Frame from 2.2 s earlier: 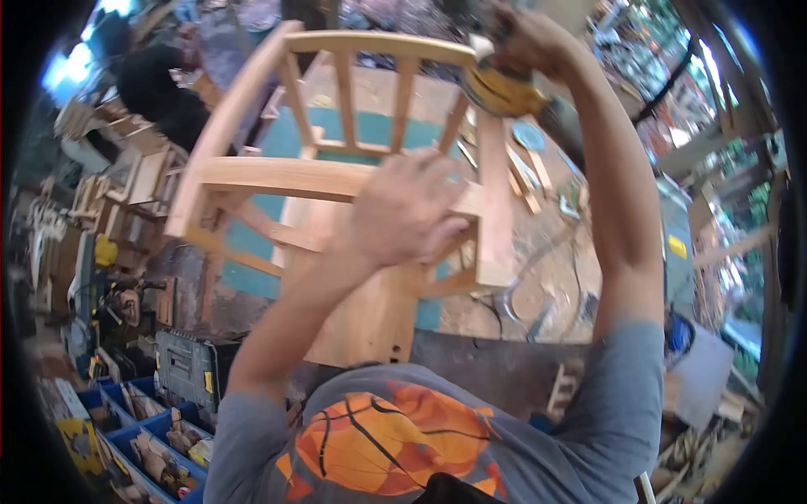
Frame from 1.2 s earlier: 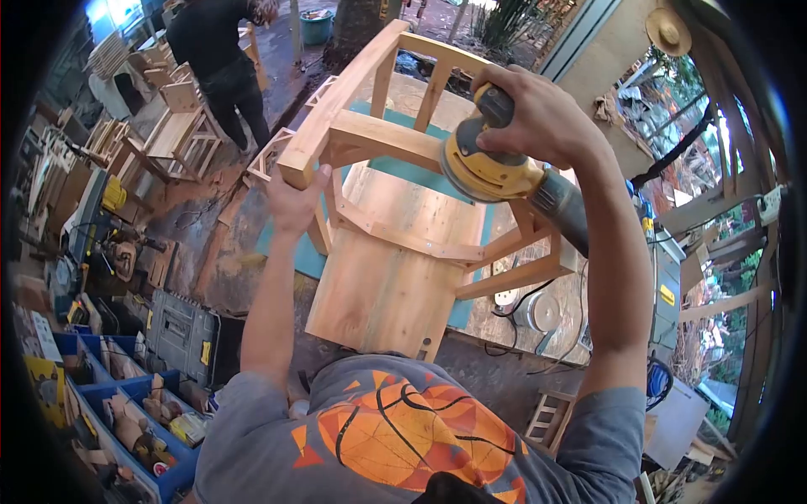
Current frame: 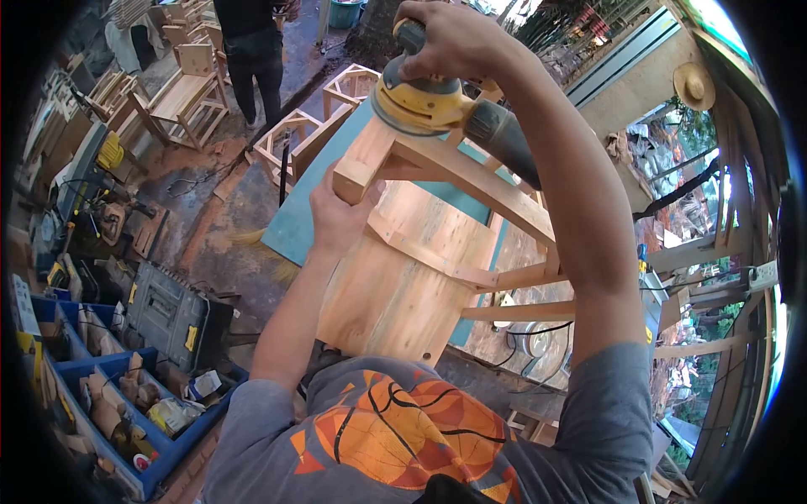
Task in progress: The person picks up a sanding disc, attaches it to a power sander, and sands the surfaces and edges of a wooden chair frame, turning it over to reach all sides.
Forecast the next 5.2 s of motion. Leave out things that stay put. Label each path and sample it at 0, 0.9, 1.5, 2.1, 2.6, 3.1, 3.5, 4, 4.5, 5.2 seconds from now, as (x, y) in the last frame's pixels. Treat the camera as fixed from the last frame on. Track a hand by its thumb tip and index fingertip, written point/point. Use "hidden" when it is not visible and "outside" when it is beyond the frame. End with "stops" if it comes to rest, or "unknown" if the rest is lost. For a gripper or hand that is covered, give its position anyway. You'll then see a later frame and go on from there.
yellow and black power sander: (435, 103) (412, 95) (411, 102) (409, 110) (409, 93) (405, 120) (406, 127) (373, 141) (387, 136) (407, 126)
right hand: (408, 70)/(402, 16) (384, 62)/(381, 16) (383, 70)/(385, 25) (383, 67)/(374, 21) (381, 60)/(378, 21) (385, 77)/(374, 34) (377, 92)/(362, 49) (336, 112)/(305, 50) (356, 86)/(339, 40) (383, 82)/(369, 43)

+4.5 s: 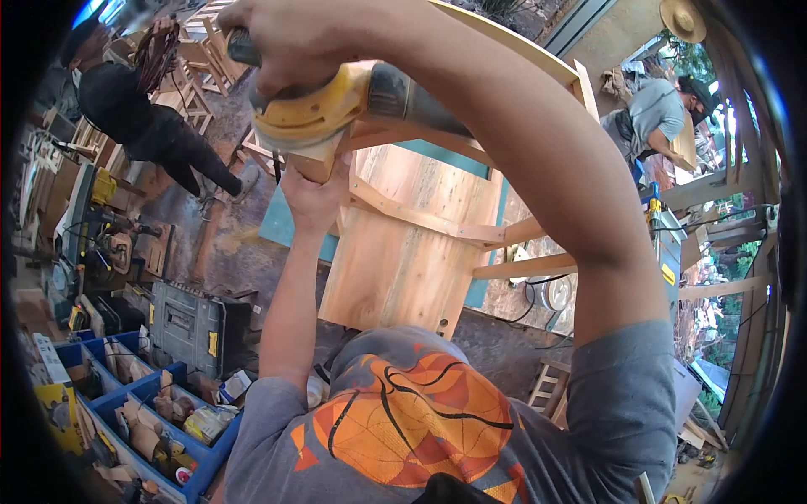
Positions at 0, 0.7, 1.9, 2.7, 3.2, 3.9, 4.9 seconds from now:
yellow and black power sander: (322, 103) (347, 88) (352, 119) (312, 111) (316, 102) (311, 111) (338, 115)
left hand: (350, 153)/(324, 142) (348, 153)/(324, 137) (347, 155)/(324, 138) (202, 165)/(193, 102) outside outside outside
right hand: (271, 62)/(247, 23) (306, 49)/(289, 15) (310, 76)/(274, 32) (264, 99)/(227, 48) (268, 88)/(268, 58) (263, 100)/(250, 76) (286, 93)/(271, 75)

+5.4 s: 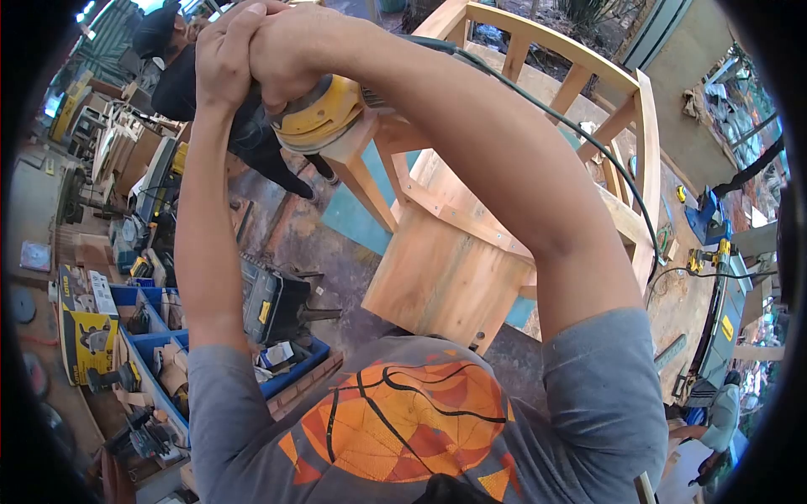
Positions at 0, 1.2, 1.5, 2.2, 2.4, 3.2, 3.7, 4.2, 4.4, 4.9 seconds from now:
yellow and black power sander: (323, 111) (538, 133) (575, 143) (565, 146) (614, 189) (670, 246) (584, 180) (585, 169) (625, 200) (670, 220)
left hand: (246, 16)/(278, 17) outside/(561, 20) (612, 25)/(609, 45) (610, 17)/(604, 38) (678, 79)/(660, 84) (745, 179)/(731, 173) (612, 29)/(614, 48) (616, 24)/(613, 51) (679, 73)/(674, 94) (715, 130)/(712, 124)
right hand: (279, 104)/(268, 87) (517, 87)/(525, 80) (551, 108)/(552, 86) (545, 101)/(553, 90) (604, 143)/(611, 135) (679, 203)/(687, 193) (582, 145)/(572, 112) (570, 134)/(561, 101) (632, 168)/(623, 140) (681, 195)/(678, 171)

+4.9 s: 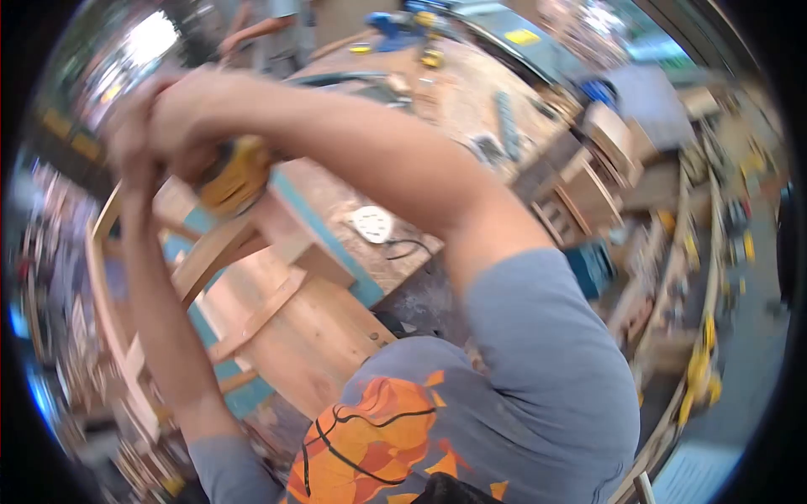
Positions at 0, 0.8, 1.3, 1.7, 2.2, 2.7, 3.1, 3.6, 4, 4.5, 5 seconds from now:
yellow and black power sander: (237, 170) (191, 95) (143, 138) (100, 202) (96, 207) (120, 163) (168, 108) (207, 72) (153, 121) (89, 217) (86, 224)
left hand: (151, 102)/(166, 84) (148, 408)/(127, 419) (156, 398)/(141, 405) (156, 398)/(144, 406) (155, 399)/(141, 405) (153, 398)/(140, 404) (155, 397)/(144, 403) (155, 402)/(148, 405) (160, 400)/(148, 406) (157, 397)/(145, 404) (159, 391)/(143, 402)
right hand: (197, 168)/(188, 155) (163, 92)/(154, 70) (118, 144)/(110, 119) (79, 211)/(67, 193) (81, 212)/(70, 214) (99, 172)/(92, 150) (140, 111)/(132, 85) (180, 73)/(174, 46) (128, 126)/(120, 103) (70, 228)/(59, 216) (68, 232)/(60, 227)

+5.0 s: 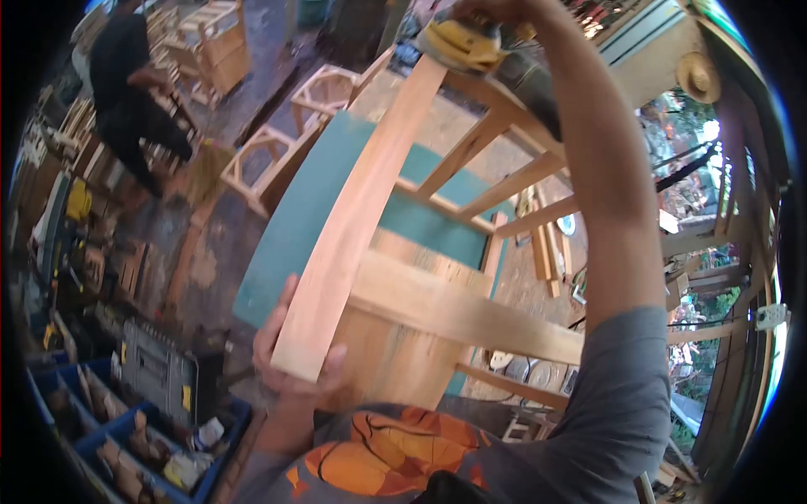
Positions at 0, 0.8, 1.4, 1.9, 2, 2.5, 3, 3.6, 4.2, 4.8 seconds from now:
yellow and black power sander: (473, 50) (366, 283) (337, 395) (339, 425) (347, 389) (330, 383) (328, 376) (314, 391) (283, 351) (300, 364)
left hand: (347, 343)/(278, 300) (340, 338)/(283, 305) (337, 341)/(288, 307) (340, 335)/(290, 303) (338, 338)/(290, 308) (337, 336)/(293, 304) (339, 332)/(304, 305) (337, 333)/(297, 302) (335, 336)/(309, 317) (338, 331)/(312, 309)
right hand: (461, 13)/outside (295, 243)/(272, 113) (253, 364)/(193, 266) (270, 408)/(199, 320) (272, 369)/(212, 282) (245, 344)/(197, 266) (243, 357)/(171, 268) (235, 362)/(174, 288) (190, 338)/(131, 261) (222, 350)/(155, 280)

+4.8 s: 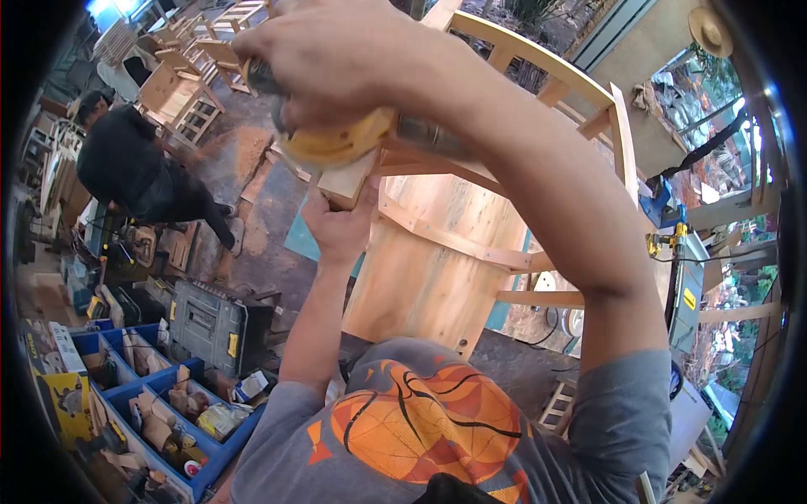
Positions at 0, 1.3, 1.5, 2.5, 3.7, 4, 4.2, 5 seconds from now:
yellow and black power sander: (343, 132) (566, 191) (603, 220) (643, 254) (624, 252) (645, 279) (652, 300) (659, 279)
left hand: (376, 180)/(356, 167) (341, 164)/(342, 143) (359, 150)/(347, 128) (365, 151)/(360, 154) (372, 203)/(348, 171) (373, 204)/(352, 174) (372, 205)/(351, 175) (376, 214)/(346, 187)
right hand: (296, 106)/(266, 71) (542, 154)/(537, 81) (590, 191)/(593, 123) (647, 230)/(656, 176) (628, 222)/(644, 162) (651, 248)/(671, 202) (660, 269)/(682, 226) (671, 254)/(689, 214)

